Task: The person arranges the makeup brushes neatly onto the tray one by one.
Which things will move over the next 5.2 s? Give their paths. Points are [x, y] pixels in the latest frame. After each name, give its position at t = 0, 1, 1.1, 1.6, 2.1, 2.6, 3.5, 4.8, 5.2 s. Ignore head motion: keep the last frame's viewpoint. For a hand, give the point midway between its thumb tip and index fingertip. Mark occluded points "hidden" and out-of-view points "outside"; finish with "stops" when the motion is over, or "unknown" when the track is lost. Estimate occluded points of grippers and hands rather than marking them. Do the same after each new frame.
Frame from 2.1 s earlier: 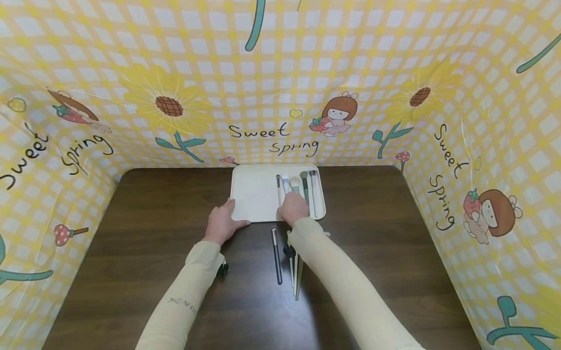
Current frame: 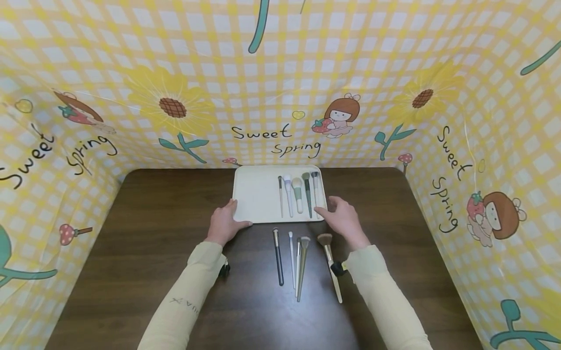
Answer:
large cream-handled powder brush: [333, 268] [333, 268] [333, 268] [333, 268] [333, 268] [332, 269] [331, 268] [328, 246] [326, 241]
right hand: [313, 201] [328, 237] [328, 243] [330, 260] [327, 270] [322, 272] [320, 269] [320, 251] [318, 247]

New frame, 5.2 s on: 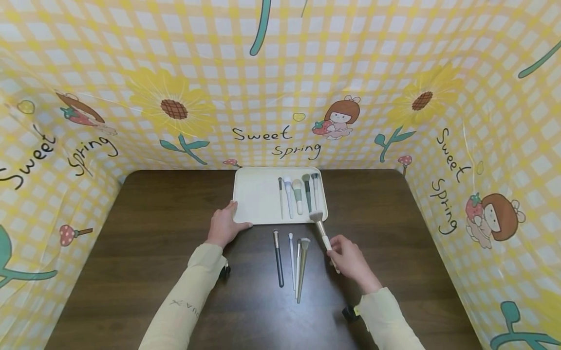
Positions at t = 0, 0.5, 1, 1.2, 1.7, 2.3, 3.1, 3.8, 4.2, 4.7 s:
large cream-handled powder brush: [326, 242] [323, 236] [310, 229] [306, 228] [300, 216] [283, 209] [278, 198] [277, 194] stops
right hand: [318, 248] [317, 245] [307, 237] [304, 234] [297, 227] [286, 217] [278, 204] [274, 194] [269, 207] [269, 209]

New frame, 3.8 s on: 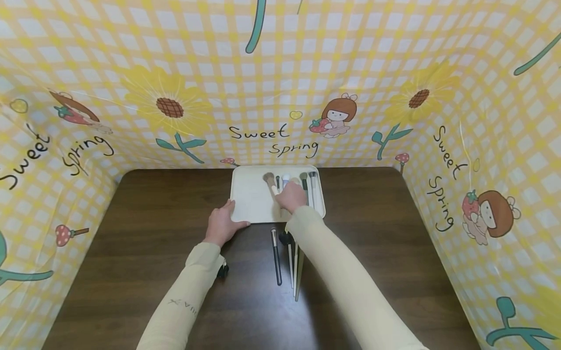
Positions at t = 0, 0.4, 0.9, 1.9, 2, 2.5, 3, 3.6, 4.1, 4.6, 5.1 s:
right hand: [271, 192] [266, 206] [267, 208] [265, 200] [267, 195] [277, 193] [288, 199] [296, 219] [297, 237] [295, 267] [293, 268]

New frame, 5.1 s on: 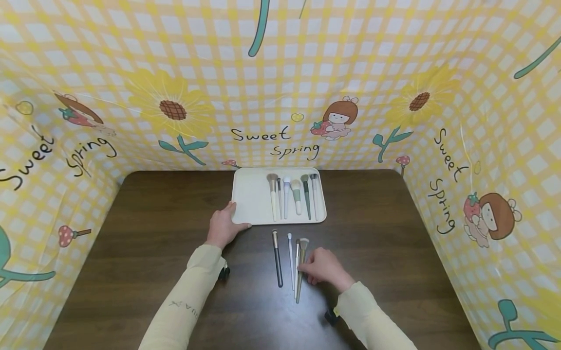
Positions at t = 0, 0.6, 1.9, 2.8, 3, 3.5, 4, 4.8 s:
olive-handled angled makeup brush: [301, 270] [301, 269] [303, 254] [296, 239] [296, 238] [294, 236] [285, 227] [278, 216]
right hand: [294, 270] [294, 268] [293, 254] [287, 237] [287, 236] [286, 238] [276, 234] [270, 231]

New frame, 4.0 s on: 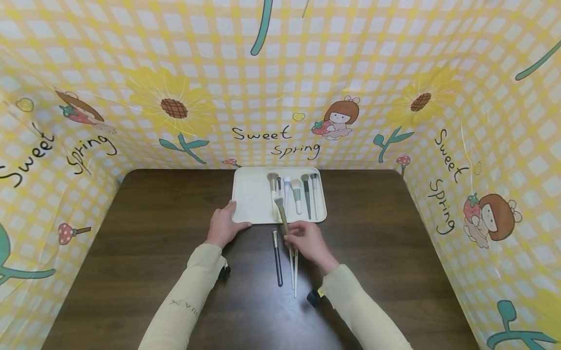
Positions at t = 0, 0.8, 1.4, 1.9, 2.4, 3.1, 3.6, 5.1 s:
olive-handled angled makeup brush: [286, 227] [279, 216] [276, 208] [271, 202] [268, 196] [265, 200] [263, 199] [266, 195]
right hand: [277, 233] [270, 230] [269, 221] [263, 215] [258, 208] [257, 206] [254, 213] [261, 213]

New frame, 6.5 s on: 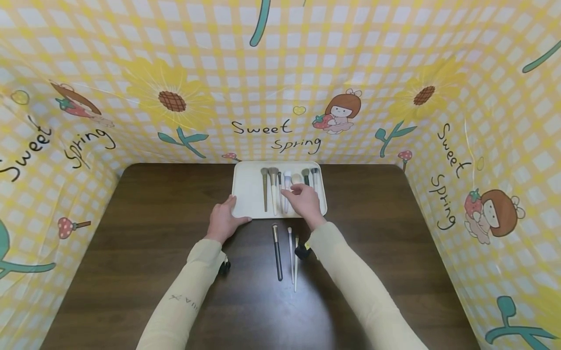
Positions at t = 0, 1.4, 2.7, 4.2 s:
slim white brush with small dark tip: [296, 263] [296, 263] [296, 263] [298, 247]
right hand: [277, 188] [293, 219] [290, 259] [289, 245]

